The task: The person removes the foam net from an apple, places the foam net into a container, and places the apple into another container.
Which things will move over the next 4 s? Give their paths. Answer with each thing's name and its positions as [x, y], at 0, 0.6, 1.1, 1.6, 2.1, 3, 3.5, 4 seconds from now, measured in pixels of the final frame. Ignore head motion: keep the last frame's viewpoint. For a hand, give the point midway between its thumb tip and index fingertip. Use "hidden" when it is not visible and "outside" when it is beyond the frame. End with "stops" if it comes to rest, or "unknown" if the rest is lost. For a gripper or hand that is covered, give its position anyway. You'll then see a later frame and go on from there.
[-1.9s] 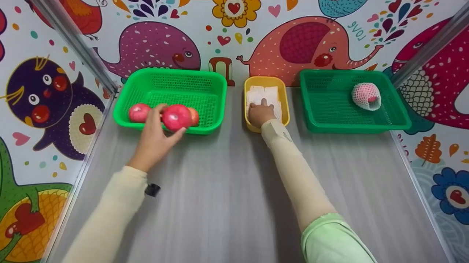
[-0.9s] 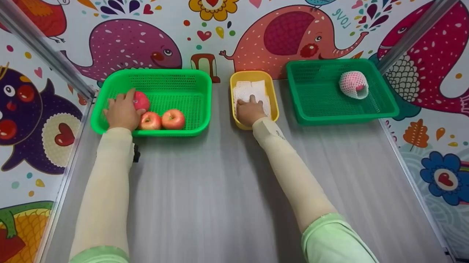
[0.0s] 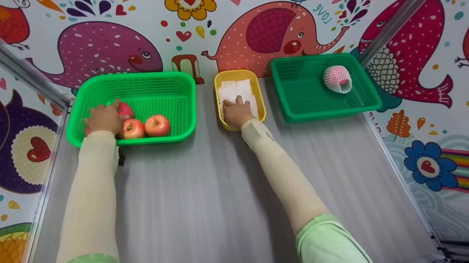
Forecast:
left hand: [123, 110] [124, 111] [145, 179] [166, 205] [168, 205] [163, 195] stops
right hand: [224, 112] [224, 112] [232, 126] [260, 165] [298, 129] [339, 90] [333, 92] [334, 94]

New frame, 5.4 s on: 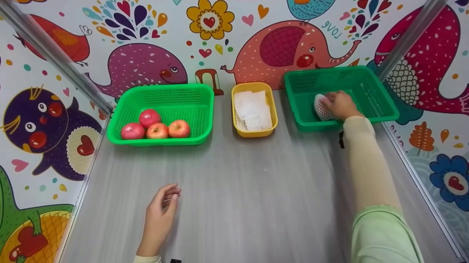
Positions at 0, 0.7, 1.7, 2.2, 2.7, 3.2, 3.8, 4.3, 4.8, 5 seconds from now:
red apple: [327, 107] [315, 109] [316, 103] [325, 103] [302, 158] [253, 196] [248, 204] [246, 204] [241, 206] [238, 206]
white foam net: [324, 107] [313, 109] [315, 103] [322, 103] [298, 158] [250, 196] [246, 204] stops
left hand: [177, 192] [178, 193] [178, 196] [177, 200] [189, 200] [218, 205] [230, 208] [233, 210] [236, 208] [236, 207]
right hand: [323, 101] [315, 104] [314, 104] [322, 103] [300, 155] [253, 193] [250, 199] stops

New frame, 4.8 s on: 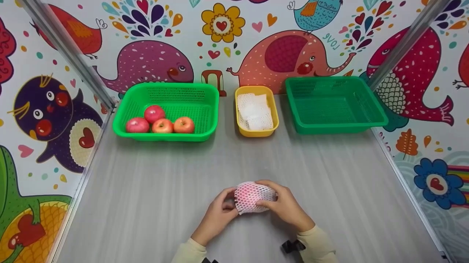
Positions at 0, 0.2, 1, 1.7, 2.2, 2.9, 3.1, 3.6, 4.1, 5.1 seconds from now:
red apple: [248, 197] [246, 196] [233, 191] [232, 191] [233, 192] [234, 193] [234, 192] [210, 166] [168, 107] [177, 112]
white foam net: [254, 197] [255, 197] [261, 191] [272, 130] [261, 102] [259, 106] stops
left hand: [239, 201] [240, 201] [233, 194] [232, 195] [234, 196] [234, 196] [234, 195] [210, 167] [172, 109] [178, 111]
right hand: [255, 196] [256, 195] [267, 186] [273, 142] [256, 113] [250, 117] stops

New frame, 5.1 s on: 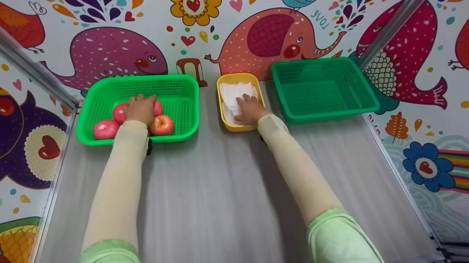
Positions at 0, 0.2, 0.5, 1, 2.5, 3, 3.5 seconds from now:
red-yellow apple: [162, 126] [162, 126] [162, 126] [162, 126] [161, 126] [165, 111] [254, 232]
white foam net: [244, 97] [247, 94] [249, 96] [249, 96] [250, 94] [253, 88] [253, 181]
left hand: [153, 109] [153, 110] [160, 170] [141, 139] [159, 124] [171, 118] [260, 232]
right hand: [234, 112] [238, 108] [267, 141] [286, 140] [242, 116] [250, 102] [272, 201]

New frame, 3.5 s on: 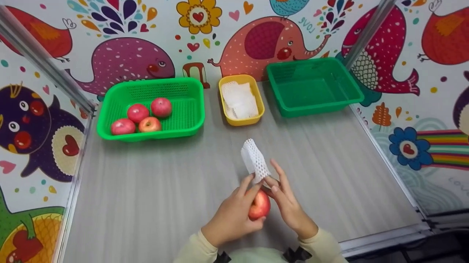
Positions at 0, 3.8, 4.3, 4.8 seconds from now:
red-yellow apple: [149, 126] [152, 123] [155, 123] [209, 149]
red-yellow apple: [257, 205] hidden [308, 95] [308, 95]
white foam net: [255, 160] hidden [308, 95] [308, 95]
left hand: [263, 203] [160, 118] [157, 122] [214, 147]

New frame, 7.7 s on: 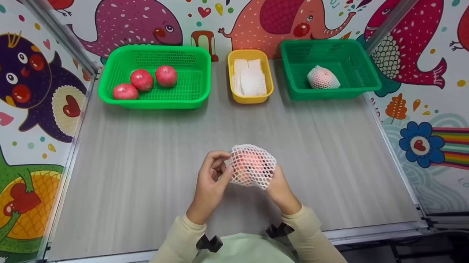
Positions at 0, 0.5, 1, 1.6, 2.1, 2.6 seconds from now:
red apple: [125, 93] [125, 93] [125, 93] [128, 91] [135, 80] [205, 165]
red-yellow apple: [249, 165] [241, 162] [266, 129] [302, 75] [305, 60] [305, 60]
white foam net: [252, 166] [245, 160] [266, 129] [301, 75] [305, 61] [305, 61]
white foam net: [253, 83] [253, 83] [253, 83] [253, 83] [251, 81] [238, 99]
left hand: [232, 165] [232, 159] [229, 126] [131, 92] [136, 82] [215, 166]

